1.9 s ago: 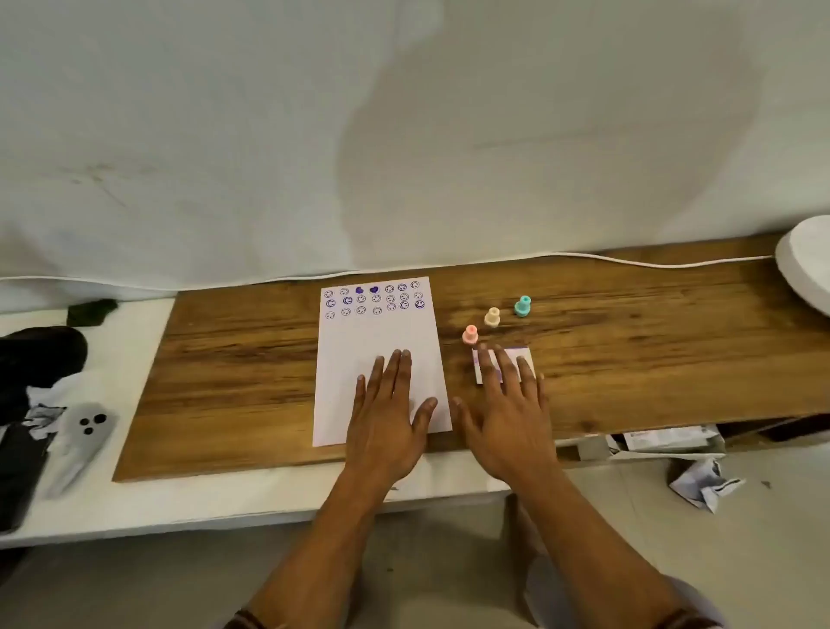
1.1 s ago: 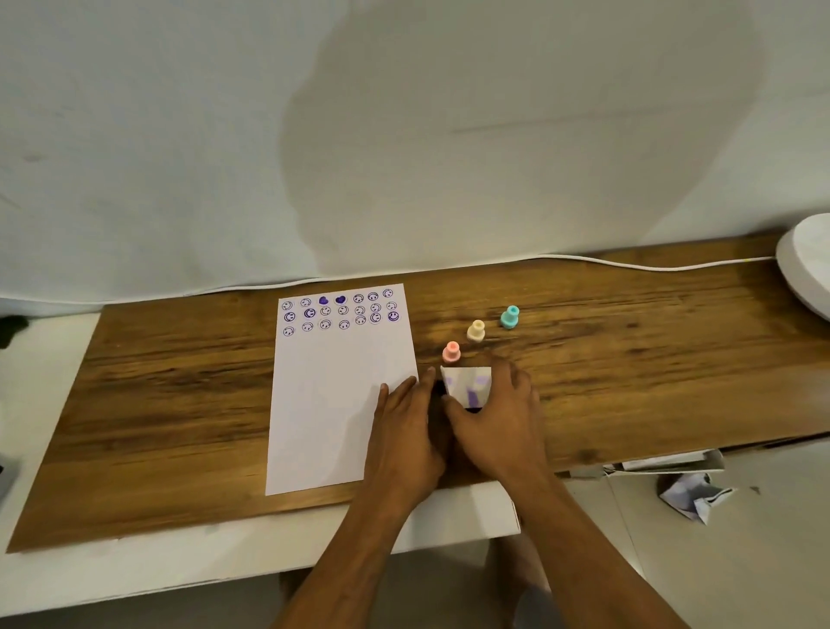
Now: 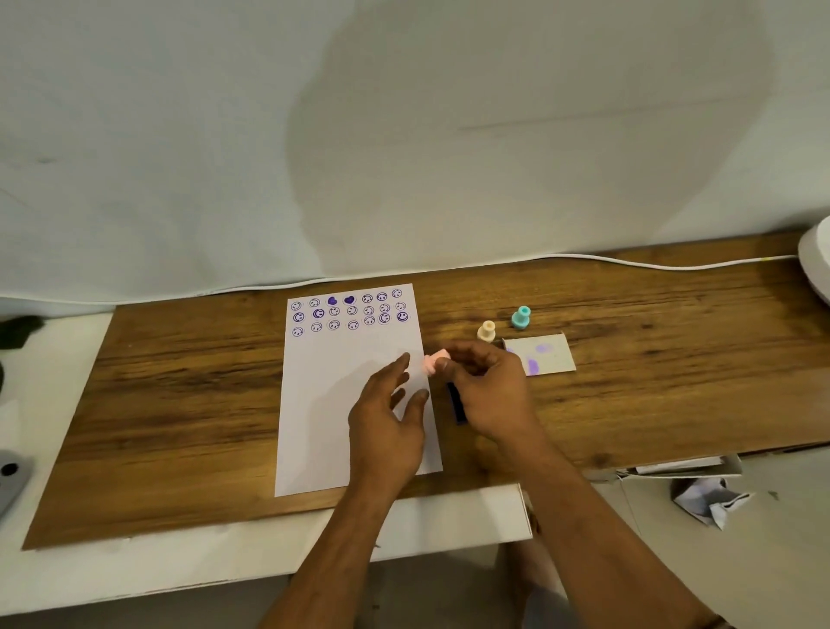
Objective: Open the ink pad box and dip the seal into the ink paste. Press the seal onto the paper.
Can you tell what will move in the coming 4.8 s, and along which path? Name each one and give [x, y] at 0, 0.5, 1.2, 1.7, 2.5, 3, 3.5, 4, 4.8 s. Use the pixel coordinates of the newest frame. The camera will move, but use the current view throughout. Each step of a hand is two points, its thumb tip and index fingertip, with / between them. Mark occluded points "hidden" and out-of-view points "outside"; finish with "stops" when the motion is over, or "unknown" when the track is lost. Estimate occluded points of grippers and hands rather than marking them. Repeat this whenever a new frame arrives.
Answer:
small pink stamp: [440, 359] [442, 369] [465, 390] [462, 388] [403, 350] [312, 336] [304, 335] [303, 339] [303, 342]
pink stamp cap: [429, 366] [429, 376] [409, 371] [400, 368] [327, 358] [298, 381] stops
left hand: [427, 395]/[411, 358] [430, 387]/[426, 364] [411, 379]/[407, 364] [401, 376]/[398, 361] [334, 371]/[326, 355] [299, 385]/[298, 374] stops
right hand: [440, 364]/[440, 348] [448, 374]/[443, 354] [467, 390]/[463, 368] [466, 396]/[469, 383] [395, 355]/[408, 334] [308, 335]/[310, 321] [304, 331]/[305, 319] [302, 334]/[302, 323] [313, 347]/[301, 331]

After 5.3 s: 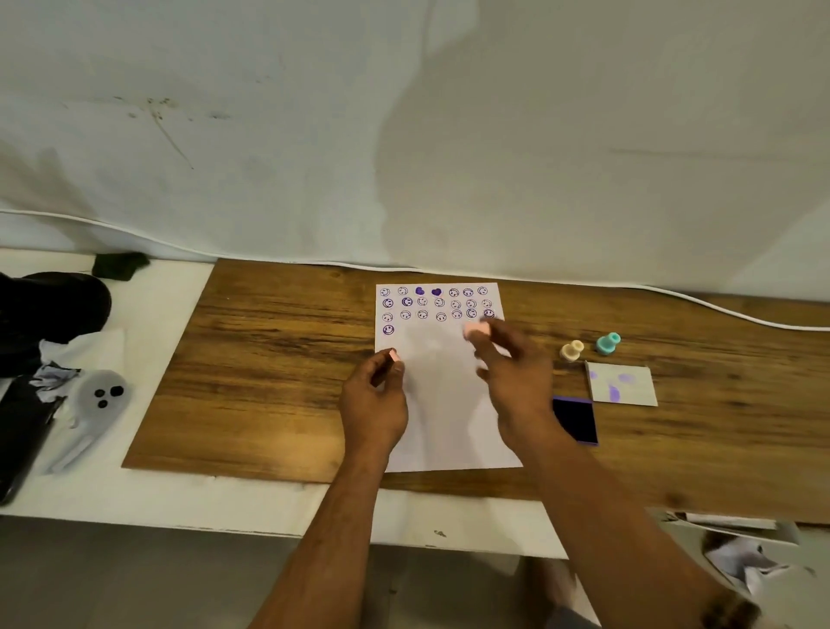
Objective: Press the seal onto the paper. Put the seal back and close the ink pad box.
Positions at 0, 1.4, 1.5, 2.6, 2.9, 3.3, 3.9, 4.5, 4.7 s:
white ink-stained ink pad lid: [621, 384] [621, 384] [621, 384] [615, 377] [616, 376] [611, 402] [576, 414] stops
purple ink pad tray: [573, 420] [573, 420] [573, 420] [573, 420] [573, 420] [576, 421] [557, 430] stops
small pink stamp: [476, 331] [490, 386] [490, 389] [543, 367] stops
pink stamp cap: [394, 355] [473, 384] [473, 386] [541, 374] stops
left hand: [398, 360]/[394, 351] [475, 396]/[472, 377] [475, 397]/[473, 377] [491, 402]/[490, 374] [495, 406]/[492, 377] [534, 446]/[525, 389] [522, 442]/[514, 394] stops
right hand: [469, 327]/[478, 316] [496, 390]/[502, 375] [498, 391]/[502, 378] [592, 366]/[634, 349] [584, 370]/[663, 356] [570, 394]/[653, 376] [540, 406]/[616, 379] [539, 411]/[612, 375] [539, 413]/[607, 375]

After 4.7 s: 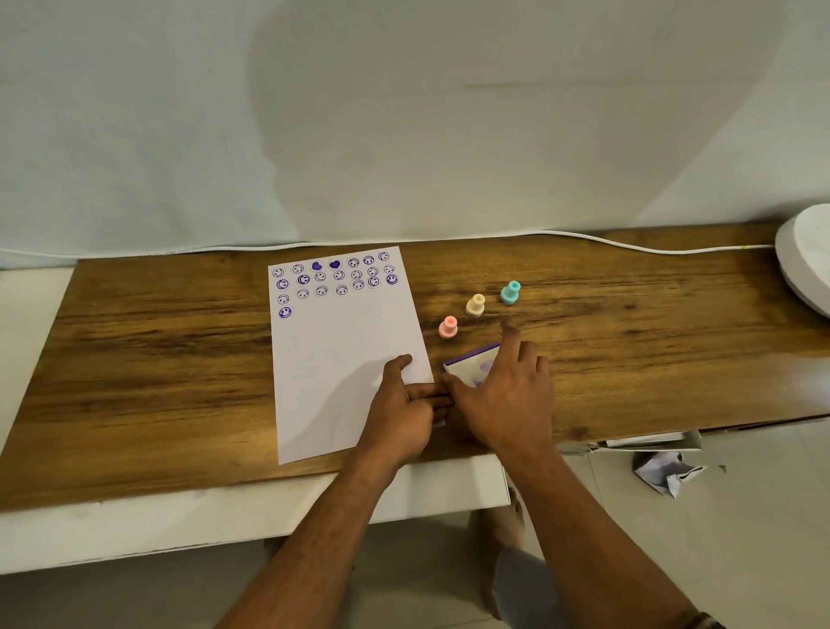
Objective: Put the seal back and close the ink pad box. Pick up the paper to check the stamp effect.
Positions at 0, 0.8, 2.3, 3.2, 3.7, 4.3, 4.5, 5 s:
white ink-stained ink pad lid: [479, 367] [477, 361] [471, 379] [511, 353] stops
purple ink pad tray: [450, 386] [450, 385] [469, 355] [509, 332] [503, 332] [494, 333] stops
left hand: [431, 402]/[418, 356] [429, 403]/[416, 354] [461, 409]/[438, 349] [421, 387]/[409, 341] [405, 381]/[393, 338] [342, 363]/[275, 327] [328, 338]/[268, 323] [316, 320]/[313, 325]
right hand: [445, 373]/[507, 325] [443, 368]/[508, 317] [465, 363]/[477, 352] [520, 332]/[546, 327] [450, 344]/[452, 320] [392, 383]/[395, 343] stops

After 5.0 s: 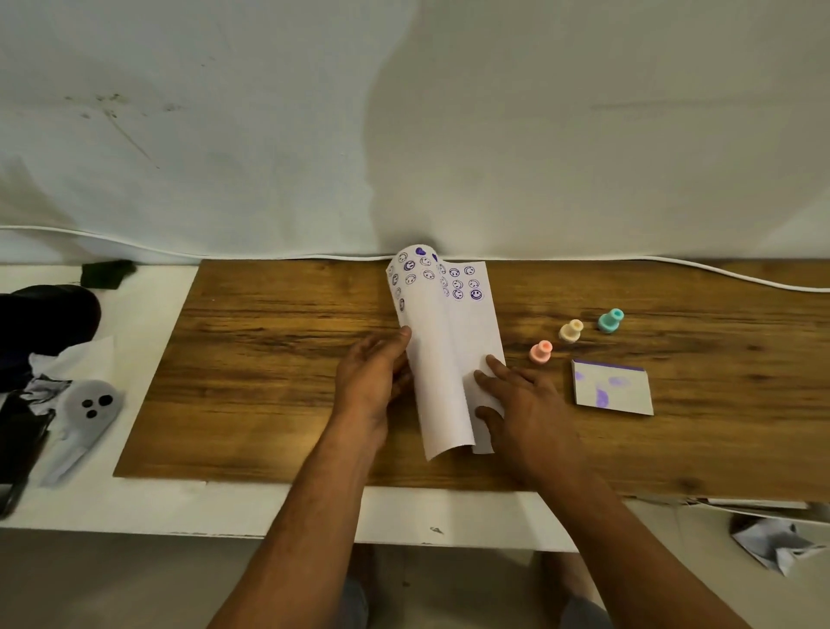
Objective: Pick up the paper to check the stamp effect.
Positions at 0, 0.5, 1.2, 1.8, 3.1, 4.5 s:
white paper sheet with purple stamps: [441, 348] [435, 341] [445, 314] [446, 313] [441, 312] [431, 365]
left hand: [413, 333]/[407, 337] [399, 355]/[394, 346] [401, 346]/[396, 339] [400, 344]/[396, 337] [392, 338]/[386, 335] [389, 379]/[375, 344]
right hand: [480, 404]/[478, 364] [474, 404]/[480, 358] [525, 348]/[530, 344] [526, 349]/[531, 342] [523, 345]/[526, 340] [477, 365]/[503, 313]

